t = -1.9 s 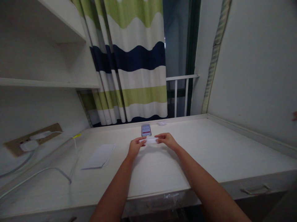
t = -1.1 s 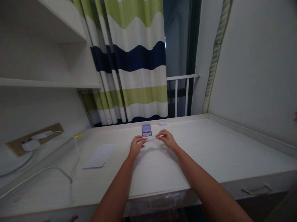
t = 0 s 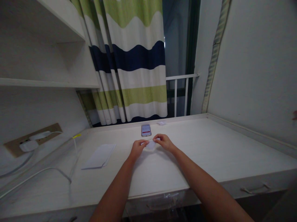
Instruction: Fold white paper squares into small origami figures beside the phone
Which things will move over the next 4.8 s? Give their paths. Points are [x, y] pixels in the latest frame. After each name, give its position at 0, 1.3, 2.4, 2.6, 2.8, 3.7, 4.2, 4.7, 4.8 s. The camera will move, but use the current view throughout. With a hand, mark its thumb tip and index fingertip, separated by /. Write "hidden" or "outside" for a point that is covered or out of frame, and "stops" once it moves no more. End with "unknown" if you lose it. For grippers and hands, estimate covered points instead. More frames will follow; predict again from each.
left hand: [149, 142]/[150, 143] [151, 145]/[150, 145] [153, 146]/[150, 143] [153, 146]/[149, 143] [152, 145]/[148, 143] [146, 144]/[148, 140] [146, 141]/[148, 140] [149, 142]/[147, 137] [150, 143]/[147, 138]

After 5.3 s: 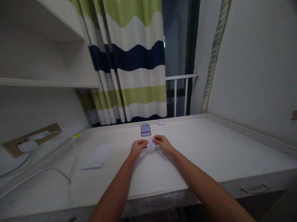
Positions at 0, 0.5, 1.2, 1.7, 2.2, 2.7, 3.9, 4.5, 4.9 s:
white folded origami paper: [150, 144] [151, 146] [152, 147] [149, 141] [149, 140] [147, 140] [147, 141] [149, 138] [150, 137]
left hand: [149, 142]/[149, 142] [151, 143]/[150, 145] [152, 144]/[152, 148] [147, 140]/[149, 143] [151, 144]/[149, 142] [149, 143]/[148, 141] [148, 144]/[148, 142] [150, 143]/[149, 140] [149, 142]/[149, 138]
right hand: [152, 140]/[152, 141] [151, 141]/[153, 143] [151, 140]/[153, 143] [152, 138]/[152, 140] [153, 138]/[153, 140] [148, 144]/[153, 146] [149, 145]/[152, 148] [152, 140]/[153, 137] [153, 140]/[153, 139]

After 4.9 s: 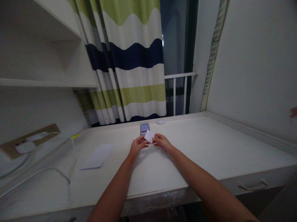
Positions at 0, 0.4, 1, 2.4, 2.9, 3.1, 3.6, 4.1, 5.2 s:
white folded origami paper: [149, 136] [149, 137] [148, 140] [148, 142] [147, 145] [147, 147] [147, 147] [147, 146] [148, 141]
left hand: [148, 141]/[148, 137] [145, 140]/[144, 136] [141, 137]/[142, 137] [147, 140]/[145, 137] [148, 141]/[146, 139] [148, 141]/[146, 141] [149, 142]/[146, 141] [148, 142]/[146, 142] [149, 142]/[147, 138]
right hand: [152, 139]/[152, 138] [150, 141]/[152, 140] [150, 143]/[151, 141] [151, 140]/[151, 139] [149, 143]/[150, 141] [148, 144]/[150, 143] [149, 143]/[150, 143] [149, 143]/[149, 143] [151, 141]/[152, 139]

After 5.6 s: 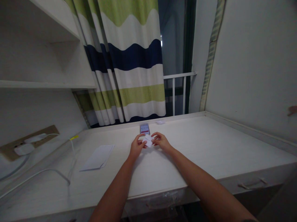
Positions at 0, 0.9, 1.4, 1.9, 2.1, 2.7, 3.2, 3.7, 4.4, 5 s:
left hand: [148, 142]/[145, 135] [148, 141]/[146, 136] [148, 141]/[146, 137] [146, 142]/[146, 140] [146, 142]/[147, 139] [146, 142]/[148, 140] [146, 142]/[148, 140] [148, 141]/[148, 140] [149, 142]/[147, 140] [148, 141]/[149, 142]

